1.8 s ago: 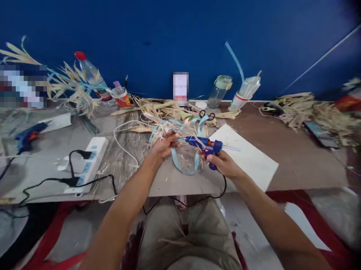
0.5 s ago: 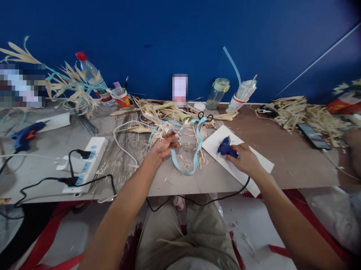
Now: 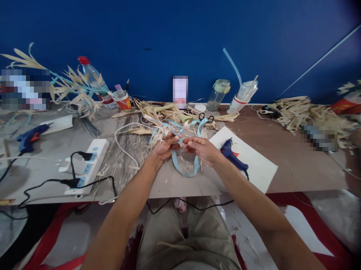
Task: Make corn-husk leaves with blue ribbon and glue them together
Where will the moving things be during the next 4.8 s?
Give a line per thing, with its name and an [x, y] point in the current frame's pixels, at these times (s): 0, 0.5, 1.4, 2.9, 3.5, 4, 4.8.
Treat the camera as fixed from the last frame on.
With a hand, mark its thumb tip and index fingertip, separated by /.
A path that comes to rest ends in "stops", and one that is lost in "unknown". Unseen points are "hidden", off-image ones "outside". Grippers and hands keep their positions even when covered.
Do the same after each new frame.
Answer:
corn-husk leaf sprig with blue ribbon: [174, 133] [174, 132] [178, 131] [180, 132] [181, 133] [184, 132] [185, 132]
left hand: [181, 138]/[178, 138] [182, 138]/[181, 137] [187, 134]/[178, 138] [186, 143]/[180, 142] [189, 148]/[184, 145] [188, 147]/[185, 145] [188, 145]/[186, 145]
right hand: [187, 143]/[184, 143] [180, 141]/[182, 143] [185, 138]/[183, 139] [189, 135]/[188, 132] [186, 140]/[183, 138] [187, 139]/[186, 136] [189, 141]/[190, 139]

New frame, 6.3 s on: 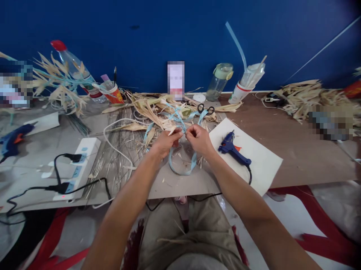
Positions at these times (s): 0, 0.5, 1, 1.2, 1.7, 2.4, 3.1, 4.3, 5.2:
corn-husk leaf sprig with blue ribbon: [180, 122] [179, 121] [177, 120] [176, 122] [185, 125] [187, 124] [187, 125] [183, 124] [186, 122]
left hand: [186, 134]/[183, 133] [186, 134]/[181, 130] [185, 128]/[179, 129] [184, 128]/[178, 131] [190, 142]/[185, 141] [187, 140]/[184, 139] [189, 139]/[183, 140] [186, 141]/[186, 141] [187, 137]/[186, 138]
right hand: [187, 133]/[188, 135] [186, 131]/[186, 133] [184, 129]/[184, 132] [186, 125]/[185, 130] [186, 134]/[187, 133] [186, 132]/[186, 131] [186, 132]/[186, 131] [183, 134]/[185, 133] [182, 131]/[186, 133]

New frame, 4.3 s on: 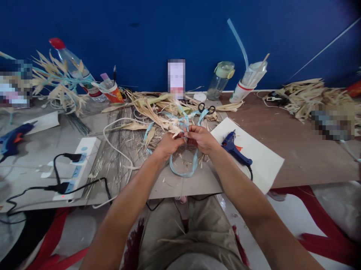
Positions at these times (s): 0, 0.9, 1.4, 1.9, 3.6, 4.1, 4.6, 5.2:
left hand: [187, 140]/[187, 141] [188, 136]/[187, 137] [191, 137]/[188, 136] [192, 138]/[188, 137] [187, 138]/[191, 135] [186, 136]/[187, 135] [187, 137]/[187, 138] [187, 137]/[187, 138]
right hand: [184, 134]/[186, 133] [183, 131]/[186, 132] [190, 124]/[187, 125] [191, 122]/[185, 127] [190, 127]/[187, 125] [189, 126]/[188, 124] [186, 126]/[188, 125] [189, 126]/[191, 125]

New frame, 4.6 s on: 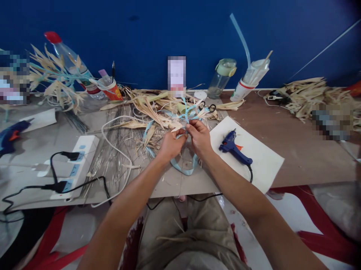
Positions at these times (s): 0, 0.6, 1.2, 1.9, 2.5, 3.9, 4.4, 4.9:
corn-husk leaf sprig with blue ribbon: [186, 119] [189, 120] [186, 119] [180, 118] [187, 120] [177, 119] [177, 117] [181, 119]
left hand: [187, 136]/[187, 137] [187, 136]/[187, 137] [186, 135]/[186, 135] [184, 132]/[181, 132] [189, 137]/[186, 137] [180, 134]/[177, 133] [180, 135]/[178, 135] [182, 137]/[180, 136]
right hand: [187, 125]/[188, 124] [189, 125]/[191, 124] [188, 123]/[187, 124] [185, 127]/[184, 127] [189, 126]/[190, 126] [200, 120]/[203, 126] [216, 139]/[215, 133] [232, 156]/[239, 143]

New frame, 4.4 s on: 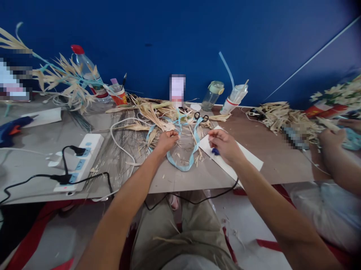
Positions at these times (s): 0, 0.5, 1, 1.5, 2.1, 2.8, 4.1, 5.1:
blue hot glue gun: [220, 149] [222, 150] [228, 147] [223, 139] [203, 135] [202, 137] [200, 136] [205, 136]
right hand: [210, 140]/[209, 136] [223, 158]/[228, 148] [227, 151]/[226, 148] [220, 149]/[214, 143] [199, 140]/[195, 143] [199, 141]/[197, 145] [198, 141]/[196, 145] [201, 139]/[198, 144]

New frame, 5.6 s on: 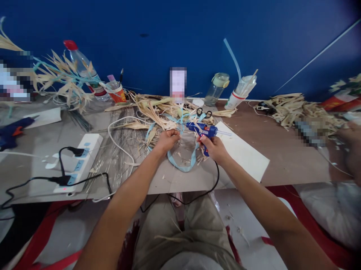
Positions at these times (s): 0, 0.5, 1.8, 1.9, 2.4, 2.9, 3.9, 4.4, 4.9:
blue hot glue gun: [204, 132] [201, 131] [203, 136] [207, 136] [204, 137] [203, 139] [204, 138] [203, 138] [206, 134]
right hand: [201, 136]/[198, 142] [198, 137]/[197, 143] [201, 140]/[198, 145] [203, 140]/[198, 146] [202, 141]/[198, 148] [200, 144]/[197, 150] [200, 143]/[199, 150] [200, 142]/[199, 150] [204, 138]/[201, 148]

